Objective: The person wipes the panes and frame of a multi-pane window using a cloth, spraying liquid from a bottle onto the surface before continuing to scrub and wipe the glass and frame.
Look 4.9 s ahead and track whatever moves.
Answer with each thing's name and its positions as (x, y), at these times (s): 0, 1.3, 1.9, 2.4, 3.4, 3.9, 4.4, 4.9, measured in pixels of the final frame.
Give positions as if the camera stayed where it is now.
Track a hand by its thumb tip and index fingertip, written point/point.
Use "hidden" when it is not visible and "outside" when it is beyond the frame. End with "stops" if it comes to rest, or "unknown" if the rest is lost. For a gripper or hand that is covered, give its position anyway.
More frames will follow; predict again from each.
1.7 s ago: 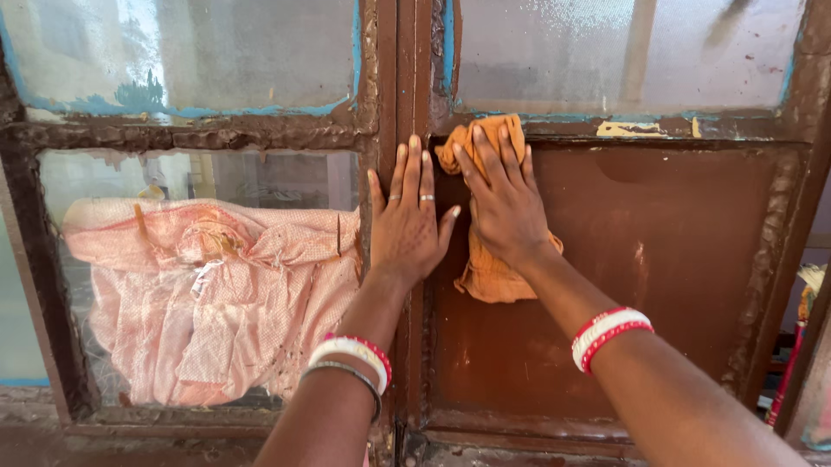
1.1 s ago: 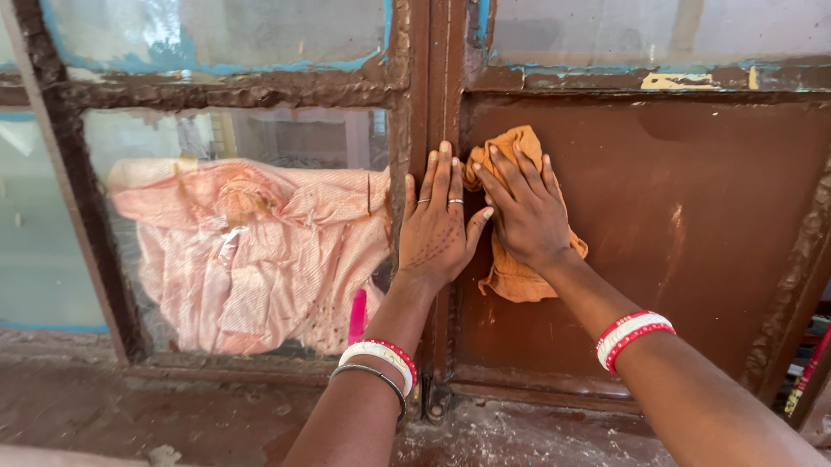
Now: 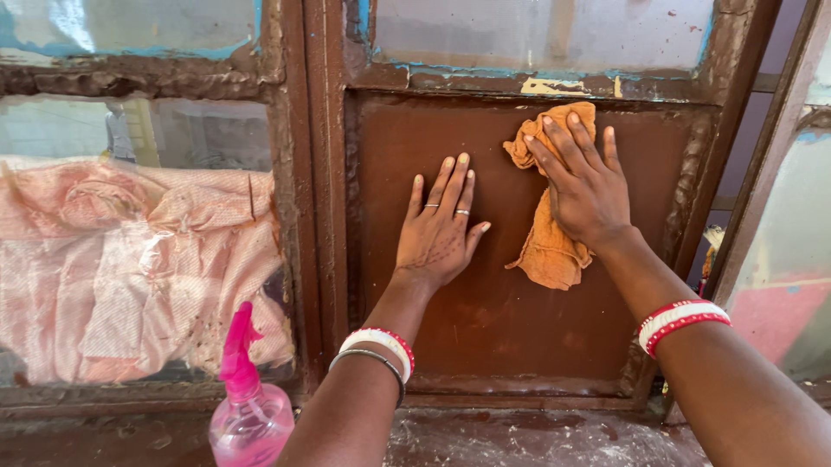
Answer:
orange cloth: (556, 201) (622, 240) (589, 258) (506, 276) (561, 257) (518, 253) (453, 231) (438, 194)
left hand: (487, 223)/(467, 171) (478, 227)/(466, 178) (486, 238)/(464, 180) (489, 250)/(463, 181) (484, 254)/(460, 183) (483, 262)/(456, 178) (430, 220)/(408, 158) (399, 189)/(377, 128)
right hand: (549, 170)/(532, 137) (628, 213)/(628, 180) (591, 238)/(600, 197) (492, 250)/(496, 216) (560, 235)/(554, 196) (507, 232)/(506, 188) (420, 213)/(410, 173) (407, 176)/(387, 145)

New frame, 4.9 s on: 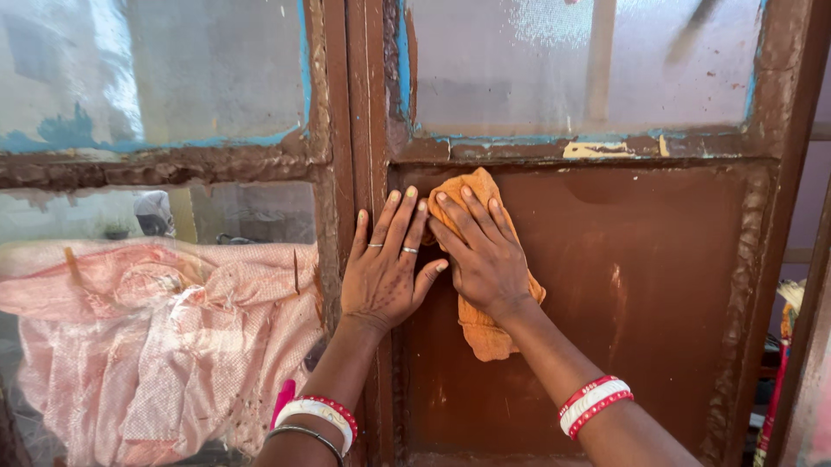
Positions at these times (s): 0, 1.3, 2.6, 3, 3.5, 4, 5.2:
orange cloth: (486, 263) (485, 351) (427, 293) (430, 334) (453, 344) (432, 326) (419, 326)
left hand: (445, 261)/(421, 201) (423, 319)/(404, 259) (403, 305)/(364, 252) (401, 331)/(363, 292) (389, 320)/(358, 286) (407, 324)/(368, 273) (387, 321)/(361, 281)
right hand: (452, 247)/(431, 218) (453, 346)/(420, 331) (404, 281)/(375, 248) (411, 323)/(379, 291) (423, 344)/(388, 327) (400, 305)/(381, 266) (393, 307)/(376, 275)

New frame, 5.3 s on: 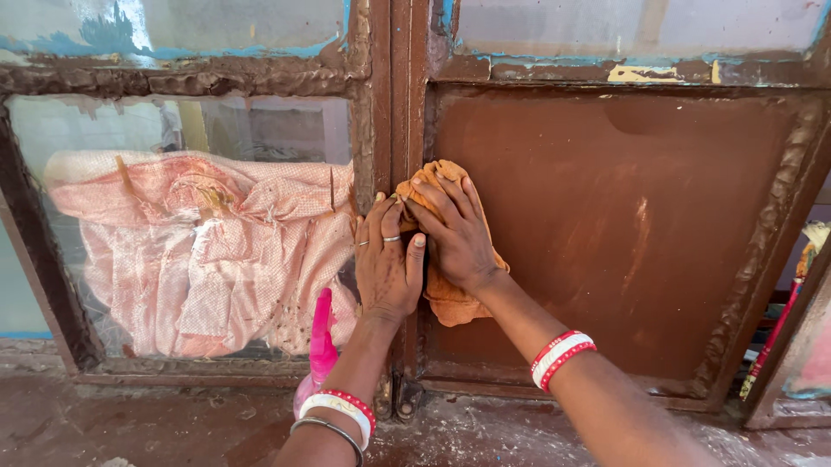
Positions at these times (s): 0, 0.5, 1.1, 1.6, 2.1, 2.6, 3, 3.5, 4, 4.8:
orange cloth: (451, 244) (455, 280) (459, 247) (458, 255) (459, 284) (454, 261) (447, 280) (464, 336) (474, 310) (369, 362)
pink spray bottle: (321, 366) (321, 366) (321, 366) (321, 366) (321, 366) (321, 366) (321, 366) (321, 366) (321, 366) (306, 446)
left hand: (421, 235)/(397, 202) (427, 271)/(400, 240) (433, 244)/(404, 198) (436, 263)/(403, 218) (447, 303)/(401, 259) (432, 297)/(391, 257) (430, 301)/(389, 257) (445, 326)/(411, 283) (442, 322)/(407, 280) (338, 344)/(302, 304)
right hand: (427, 229)/(410, 198) (428, 270)/(408, 250) (442, 216)/(414, 189) (429, 239)/(408, 213) (425, 282)/(409, 251) (436, 247)/(401, 225) (417, 275)/(400, 244) (432, 335)/(407, 306) (453, 296)/(423, 262) (376, 313)/(351, 272)

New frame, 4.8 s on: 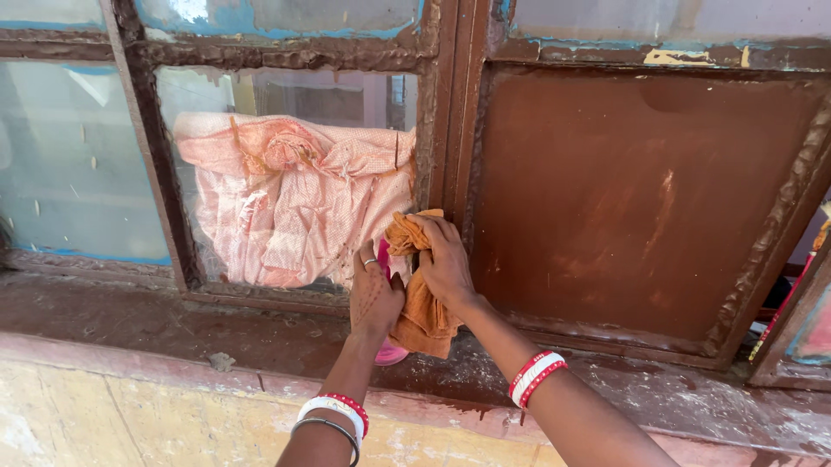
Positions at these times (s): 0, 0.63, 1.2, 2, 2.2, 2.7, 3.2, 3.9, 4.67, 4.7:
orange cloth: (422, 288) (406, 316) (483, 259) (593, 296) (596, 295) (626, 194) (678, 90) (774, 93) (797, 101) (794, 102)
pink spray bottle: (388, 318) (379, 307) (440, 266) (556, 190) (559, 187) (562, 165) (562, 123) (668, 120) (727, 122) (722, 121)
left hand: (395, 276)/(368, 242) (398, 288)/(384, 253) (461, 238)/(461, 224) (595, 169)/(550, 113) (591, 189)/(557, 120) (588, 160)/(575, 110) (587, 115)/(563, 75) (705, 108)/(687, 80) (764, 112)/(748, 88) (759, 110)/(746, 82)
right hand: (429, 251)/(412, 215) (406, 273)/(396, 237) (494, 221)/(498, 179) (562, 257)/(548, 231) (563, 251)/(554, 227) (654, 139)/(674, 110) (688, 43)/outside (799, 40)/outside (829, 49)/outside (827, 49)/outside

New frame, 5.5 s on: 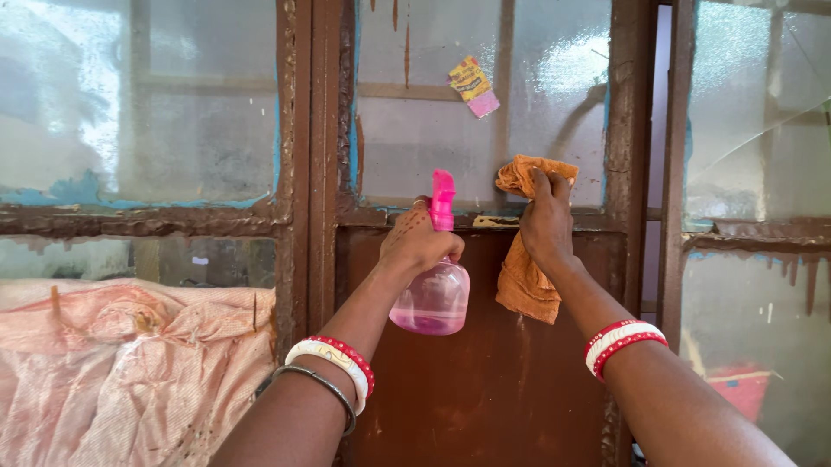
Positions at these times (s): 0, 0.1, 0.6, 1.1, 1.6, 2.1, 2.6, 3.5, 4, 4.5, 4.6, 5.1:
orange cloth: (532, 240) (526, 240) (489, 238) (450, 253) (446, 274) (489, 294) (543, 326) (597, 336) (588, 348) (547, 367) (538, 368) (500, 378)
pink spray bottle: (432, 263) (423, 264) (377, 267) (349, 322) (355, 365) (398, 384) (457, 384) (551, 389) (529, 417) (464, 449) (450, 452) outside
left hand: (454, 253)/(435, 220) (444, 253)/(424, 219) (401, 258)/(383, 223) (374, 311)/(355, 270) (383, 350)/(364, 312) (420, 375)/(410, 339) (476, 374)/(462, 337) (569, 384)/(548, 338) (546, 408)/(524, 368) (484, 436)/(461, 391) (470, 440)/(447, 394) (413, 463)/(381, 404)
right hand: (538, 206)/(539, 168) (532, 204)/(530, 168) (492, 200)/(483, 168) (440, 234)/(422, 203) (441, 254)/(423, 221) (486, 281)/(466, 255) (548, 309)/(541, 273) (608, 314)/(604, 276) (598, 328)/(586, 289) (552, 344)/(538, 307) (544, 349)/(530, 311) (504, 359)/(489, 322)

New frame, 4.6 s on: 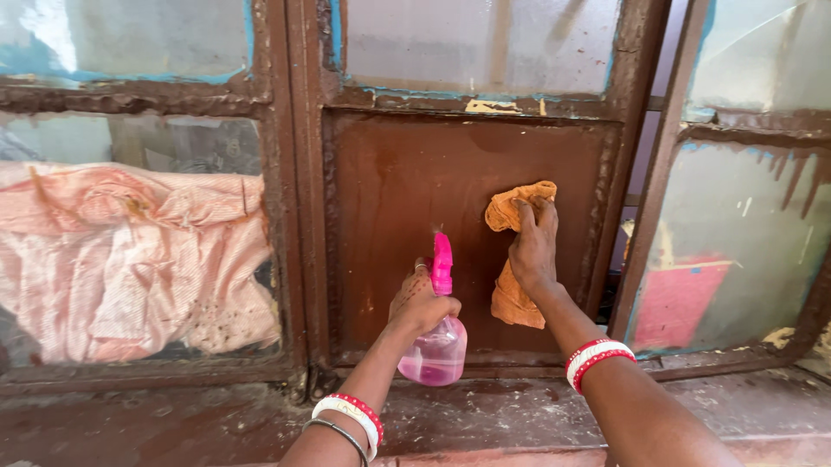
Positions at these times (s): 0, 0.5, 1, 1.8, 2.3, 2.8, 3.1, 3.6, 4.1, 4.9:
orange cloth: (519, 254) (483, 262) (454, 269) (398, 269) (334, 272) (345, 275) (340, 271) (344, 263) (336, 213) (425, 110)
pink spray bottle: (434, 318) (380, 340) (337, 345) (292, 347) (279, 362) (264, 361) (243, 373) (250, 385) (250, 385) hidden
left hand: (452, 311)/(434, 275) (402, 329)/(372, 283) (360, 334)/(330, 286) (319, 336)/(302, 293) (305, 356)/(284, 303) (288, 352)/(271, 298) (272, 361)/(245, 307) (270, 302)/(253, 280) (281, 242)/(268, 209) (361, 120)/(357, 67)
right hand: (527, 237)/(517, 201) (489, 246)/(477, 211) (452, 259)/(436, 222) (394, 263)/(373, 228) (342, 269)/(309, 242) (333, 269)/(305, 255) (331, 263)/(303, 247) (324, 257)/(304, 246) (326, 202)/(302, 182) (421, 79)/(395, 53)

